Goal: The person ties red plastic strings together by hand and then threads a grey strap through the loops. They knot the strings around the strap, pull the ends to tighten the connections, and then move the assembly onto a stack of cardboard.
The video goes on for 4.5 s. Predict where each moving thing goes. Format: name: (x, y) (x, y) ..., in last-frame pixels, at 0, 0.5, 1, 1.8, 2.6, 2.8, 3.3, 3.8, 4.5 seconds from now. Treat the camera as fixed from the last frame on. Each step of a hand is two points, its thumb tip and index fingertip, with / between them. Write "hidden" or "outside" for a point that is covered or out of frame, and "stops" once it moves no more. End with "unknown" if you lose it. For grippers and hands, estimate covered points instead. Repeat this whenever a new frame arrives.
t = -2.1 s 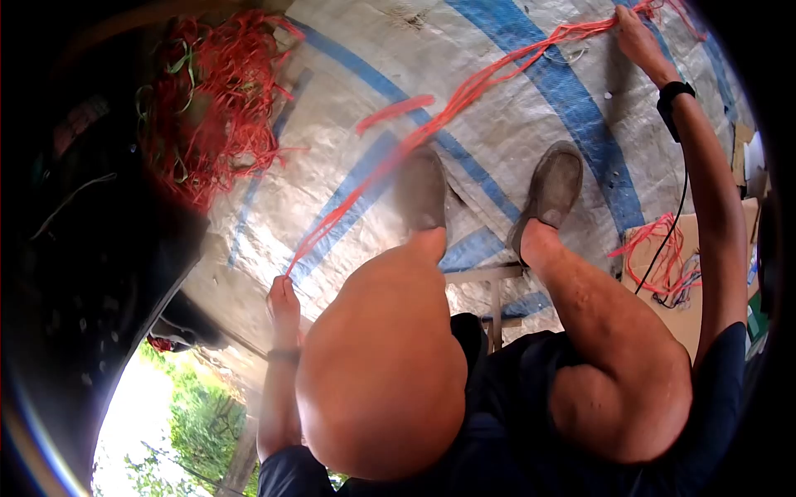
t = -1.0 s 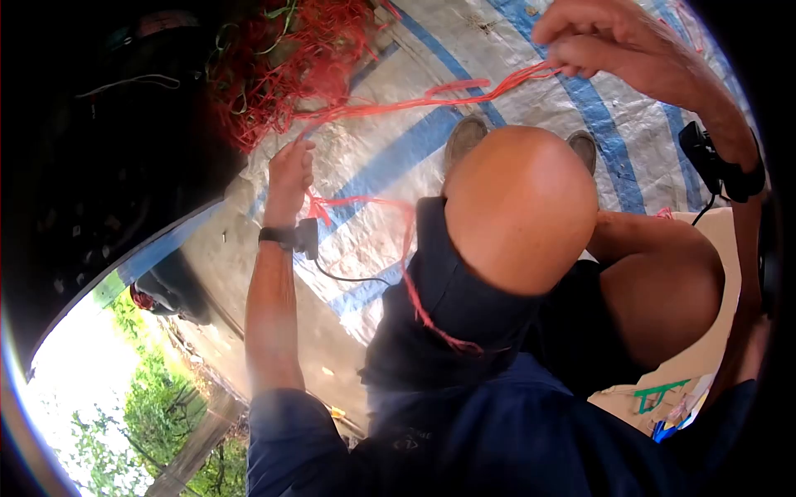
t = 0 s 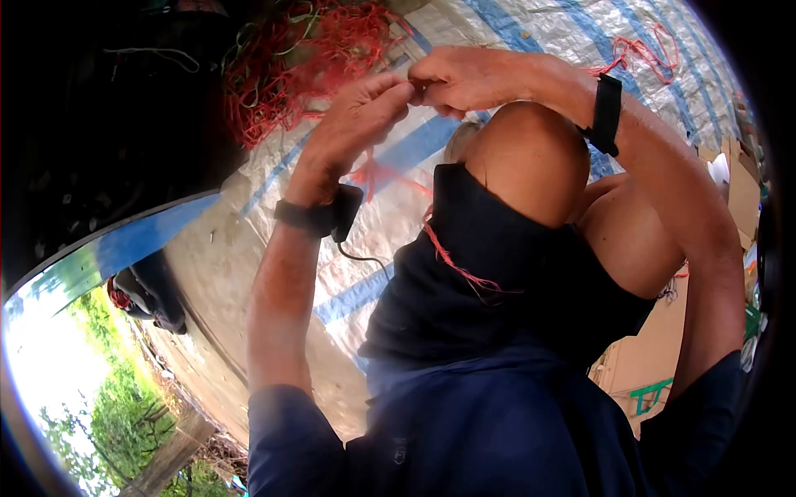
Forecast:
long bundle of red plastic strings: (414, 87) (422, 106) (491, 99) (522, 96) (519, 90) (509, 87) (660, 144) stops
red plastic string: (642, 272) (642, 272) (642, 272) (642, 272) (642, 272) (642, 272) (642, 272) (618, 235) (653, 229)
left hand: (412, 83)/(420, 101) (361, 133)/(364, 151) (297, 208)/(302, 217) (298, 238)/(301, 242) (306, 260)/(309, 263) (304, 257)/(305, 251) (322, 247)/(323, 244) (328, 239)/(330, 236) (487, 53)/(490, 37)
right hand: (430, 96)/(430, 102) (440, 102)/(449, 108) (522, 22)/(512, 15) (719, 205)/(714, 192) (613, 290)/(610, 289) (620, 298)/(617, 295) (627, 272)/(634, 258) (625, 272)/(630, 267) (688, 268)/(685, 267)

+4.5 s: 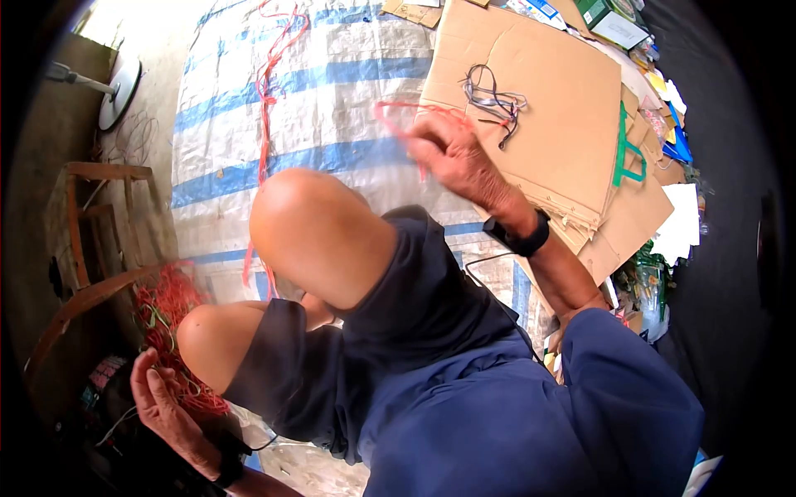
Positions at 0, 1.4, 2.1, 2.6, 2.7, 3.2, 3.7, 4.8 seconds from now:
red plastic string: (429, 114) (222, 219) (216, 241) (208, 243) (208, 244) (138, 259) (136, 277) (179, 195)
grey strap with dark cord tied on: (495, 102) (497, 160) (484, 157) (480, 173) (480, 164) (502, 135) (525, 111) (356, 77)
left hand: (153, 369)/(149, 350) (96, 347)/(99, 333) (86, 363)/(91, 352) (87, 368)/(90, 356) (87, 369)/(90, 357) (82, 378)/(84, 366) (81, 370)/(84, 361) (55, 180)/(84, 126)
right hand: (414, 139)/(415, 140) (494, 96)/(492, 109) (485, 118)/(471, 125) (471, 130)/(462, 150) (471, 130)/(462, 150) (502, 102)/(491, 115) (548, 82)/(538, 89) (276, 75)/(284, 81)

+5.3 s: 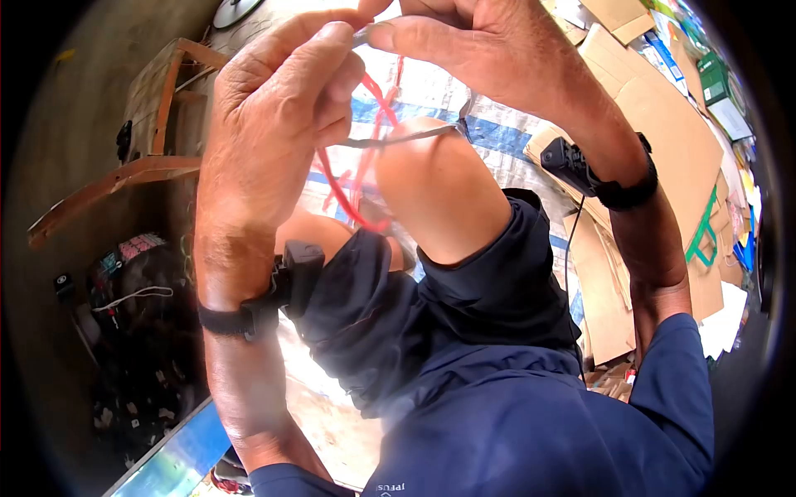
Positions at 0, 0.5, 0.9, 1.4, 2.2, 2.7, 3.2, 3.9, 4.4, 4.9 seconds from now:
red plastic string: (373, 89) (313, 68) (306, 86) (278, 90) (324, 81) (342, 79) (362, 78) (543, 97) (540, 100) (534, 107)
grey strap with dark cord tied on: (363, 37) (325, 61) (346, 65) (364, 58) (343, 88) (354, 88) (387, 107) (545, 146) (545, 163) (550, 166)
left hand: (333, 19)/(373, 16) (263, 29)/(299, 22) (219, 111)/(234, 91) (200, 101)/(211, 82) (123, 155)/(132, 112) (112, 157)/(130, 119) (253, 100)/(277, 74) (533, 173)/(527, 158) (521, 159)/(529, 138) (536, 174)/(534, 164)
right hand: (383, 29)/(380, 29) (351, 75)/(361, 74) (450, 23)/(452, 18) (507, 53)/(512, 51) (559, 85)/(562, 93) (573, 95)/(570, 106) (582, 97)/(573, 100) (578, 108)/(566, 108) (572, 116)/(556, 117) (558, 120)/(540, 113)

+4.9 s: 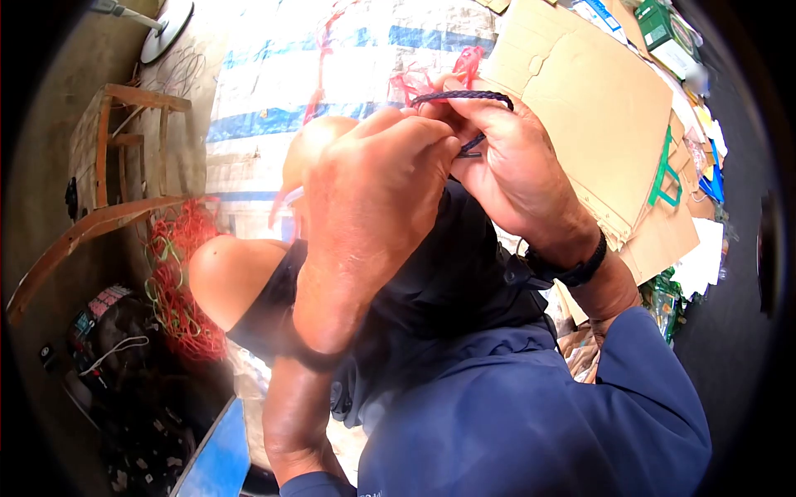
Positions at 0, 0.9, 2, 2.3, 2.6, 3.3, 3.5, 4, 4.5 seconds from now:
red plastic string: (429, 80) (432, 97) (423, 96) (417, 119) (409, 121) (404, 136) (403, 133) (390, 131) (373, 121)
grey strap with dark cord tied on: (460, 139) (429, 141) (428, 147) (428, 164) (430, 176) (412, 175) (413, 168) (410, 161) (423, 180)
left hand: (444, 152)/(440, 141) (405, 137)/(400, 134) (389, 141)/(388, 134) (399, 155)/(397, 155) (403, 180)/(402, 181) (389, 191)/(389, 187) (389, 186)/(386, 183) (421, 203)/(409, 200) (388, 215)/(398, 225)
right hand: (462, 87)/(439, 84) (449, 101)/(433, 94) (428, 107)/(424, 113) (420, 126)/(424, 136) (441, 120)/(456, 158) (454, 121)/(431, 124) (459, 119)/(433, 124) (465, 104)/(427, 113) (454, 107)/(434, 117)

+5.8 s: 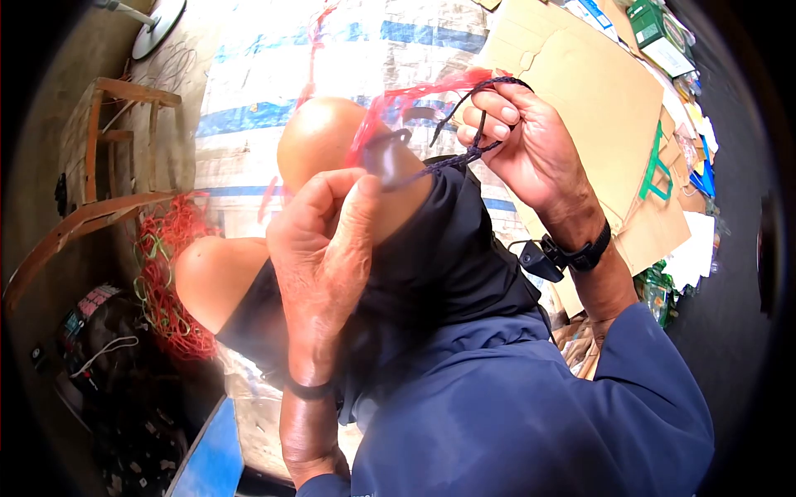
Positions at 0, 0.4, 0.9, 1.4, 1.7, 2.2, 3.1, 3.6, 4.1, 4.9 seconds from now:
red plastic string: (379, 106) (378, 112) (386, 105) (383, 108) (370, 134) (193, 151) (175, 189) (194, 187) (183, 189) (139, 166)
grey strap with dark cord tied on: (400, 168) (399, 159) (437, 174) (406, 164) (339, 150) (243, 152) (252, 119) (275, 110) (258, 124) (208, 161)
left hand: (368, 179)/(370, 183) (357, 174)/(350, 153) (441, 193)/(427, 171) (397, 192)/(401, 187) (261, 167)/(273, 143) (96, 210)/(103, 175) (98, 221)/(104, 194) (116, 213)/(121, 184) (129, 182)/(141, 162) (85, 160)/(107, 125)
right hand: (498, 78)/(504, 92) (504, 77)/(515, 98) (480, 85)/(500, 126) (466, 78)/(444, 82) (480, 72)/(469, 54) (515, 68)/(507, 56) (521, 59)/(514, 73) (525, 54)/(503, 64) (513, 67)/(497, 75) (401, 88)/(393, 97)

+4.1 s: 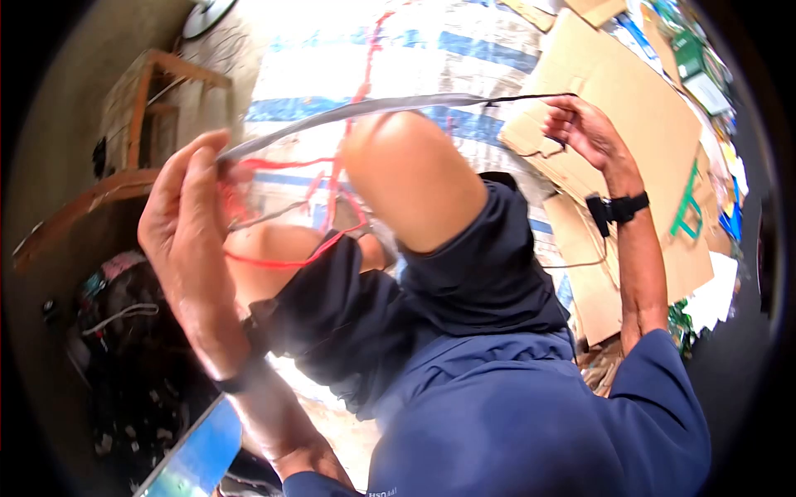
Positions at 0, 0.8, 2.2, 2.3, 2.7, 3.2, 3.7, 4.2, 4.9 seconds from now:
red plastic string: (255, 165) (222, 134) (213, 145) (215, 136) (241, 100) (229, 79) (238, 36) (318, 47) (321, 103)
grey strap with dark cord tied on: (330, 117) (274, 143) (220, 168) (230, 153) (270, 95) (278, 64) (286, 45) (345, 48) (409, 77)
left hand: (200, 149)/(213, 132) (162, 116)/(190, 87) (25, 223)/(30, 185) (39, 228)/(42, 188) (80, 188)/(82, 162) (130, 155)/(132, 164) (137, 129)/(145, 139) (193, 106)/(196, 110) (201, 140)/(188, 164)
right hand: (566, 94)/(550, 100) (461, 101)/(451, 109) (400, 106)/(390, 110) (426, 91)/(412, 93) (503, 49)/(495, 47) (563, 40)/(567, 59) (583, 40)/(577, 52) (611, 56)/(602, 61) (641, 98)/(635, 99)

